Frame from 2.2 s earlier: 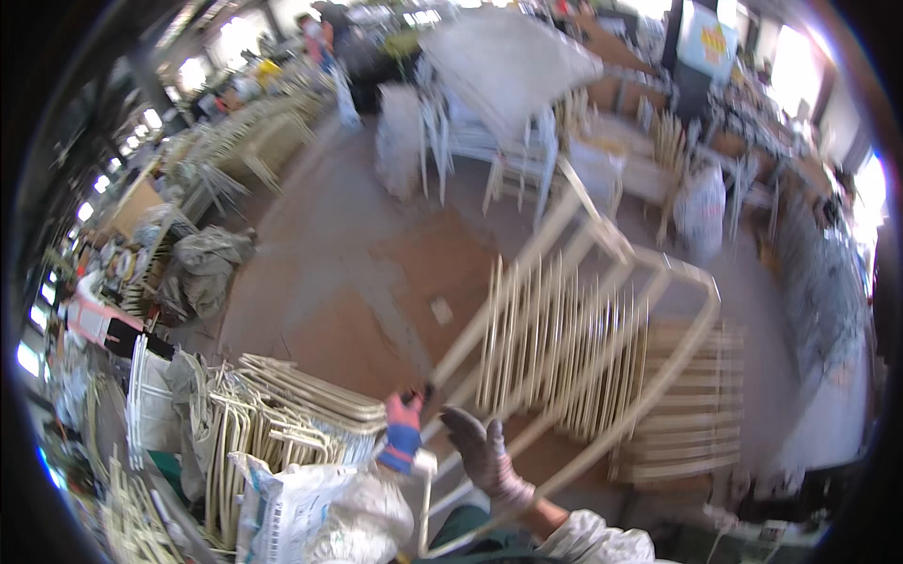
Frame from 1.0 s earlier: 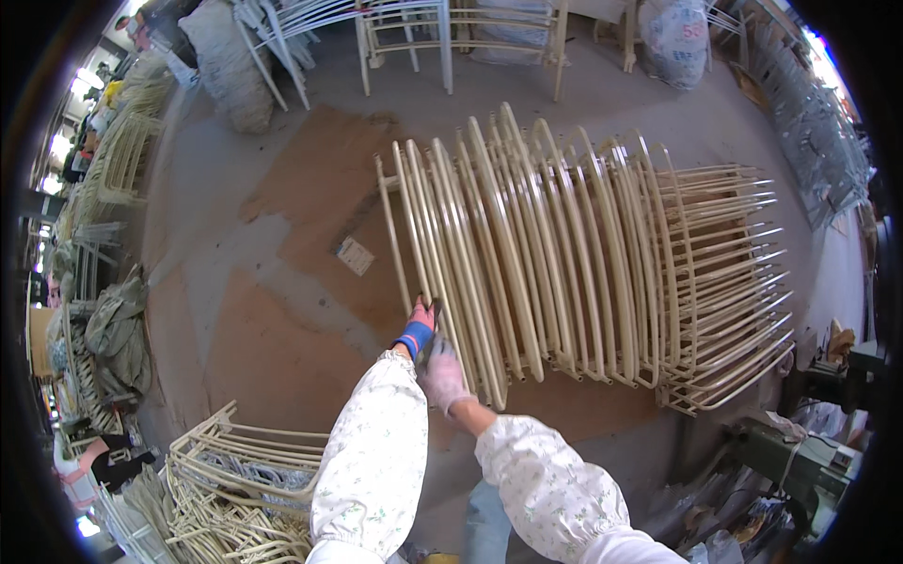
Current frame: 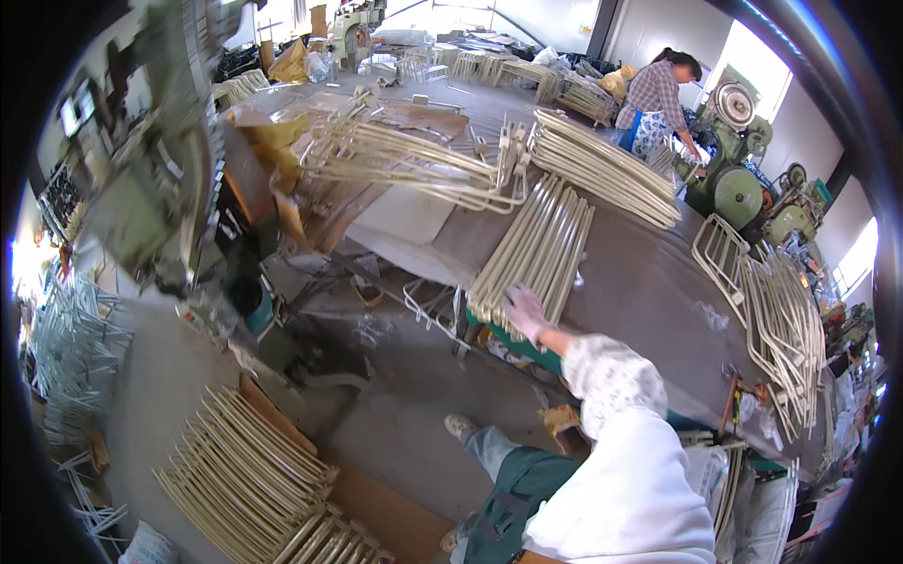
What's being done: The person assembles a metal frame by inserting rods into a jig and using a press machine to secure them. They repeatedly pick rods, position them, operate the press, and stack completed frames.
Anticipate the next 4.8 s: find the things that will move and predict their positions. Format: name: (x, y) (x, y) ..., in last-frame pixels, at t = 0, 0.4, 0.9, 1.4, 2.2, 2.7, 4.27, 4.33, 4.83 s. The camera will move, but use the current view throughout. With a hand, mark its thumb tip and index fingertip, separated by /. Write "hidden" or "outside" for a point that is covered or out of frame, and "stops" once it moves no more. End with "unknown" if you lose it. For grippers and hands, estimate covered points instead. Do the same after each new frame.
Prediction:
U-shaped cream tube frame with brackets: (409, 176) (409, 170) (457, 133) (450, 170) (458, 199) (480, 190) (630, 177) (623, 170) (622, 143)
left hand: (372, 484)/(368, 481) (406, 460)/(401, 464) (393, 308)/(368, 300) (405, 205)/(383, 197) (419, 226)/(411, 230) (452, 215)/(441, 217) (366, 254)/(366, 261) (352, 230)/(356, 240) outside
right hand: (508, 300)/(508, 295) (482, 189)/(490, 176) (529, 114)/(528, 118) (543, 140)/(543, 147) (557, 175)/(557, 182) (597, 174)/(597, 172) (746, 40)/(723, 24) (748, 35)/(723, 20) unknown

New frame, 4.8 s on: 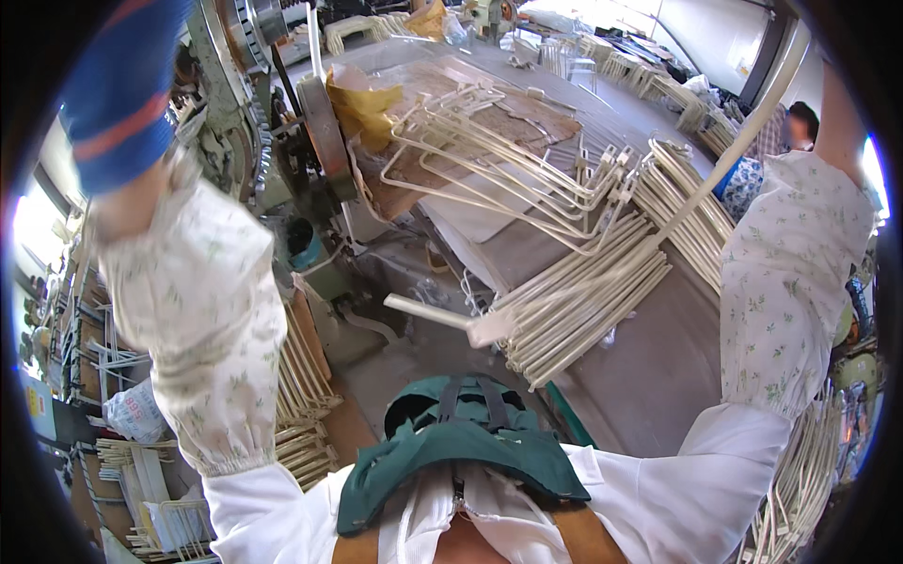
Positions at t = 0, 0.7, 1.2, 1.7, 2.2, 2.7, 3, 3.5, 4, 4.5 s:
U-shaped cream tube frame with brackets: (677, 219) (414, 156) outside (259, 562) (259, 484) (399, 362) (449, 388) (461, 386) (471, 355) (478, 352)

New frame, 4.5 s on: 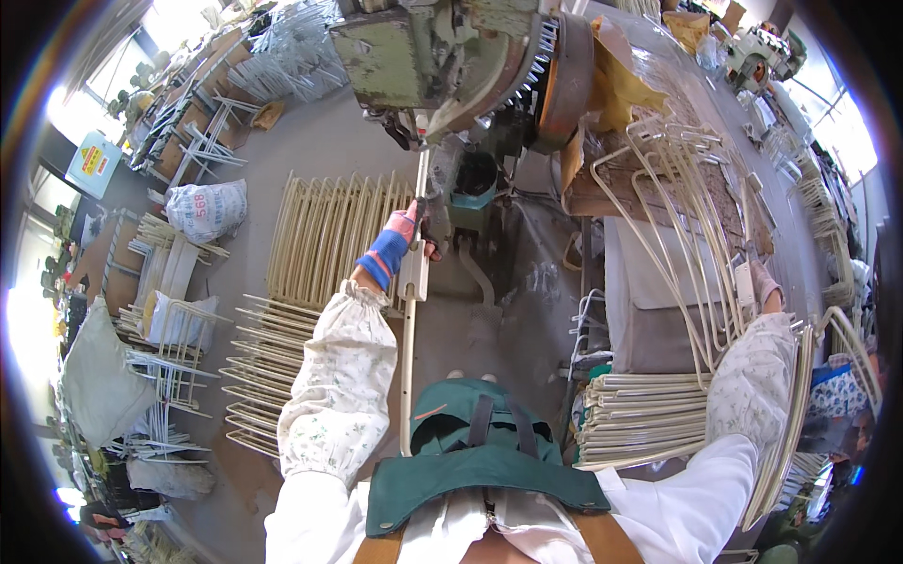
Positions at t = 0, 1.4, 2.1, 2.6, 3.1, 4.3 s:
straight cream metal rod: hidden hidden (671, 383) (558, 328) (578, 211) (566, 207)
left hand: (417, 197)/(422, 222) (476, 324)/(471, 312) (495, 350)/(493, 337) (479, 284)/(482, 269) (461, 164)/(473, 176) (481, 175)/(495, 188)
right hand: (749, 263)/(735, 276) (635, 382)/(631, 375) (626, 386)/(619, 372) (519, 319)/(514, 298) (636, 240)/(632, 226) (711, 256)/(699, 263)

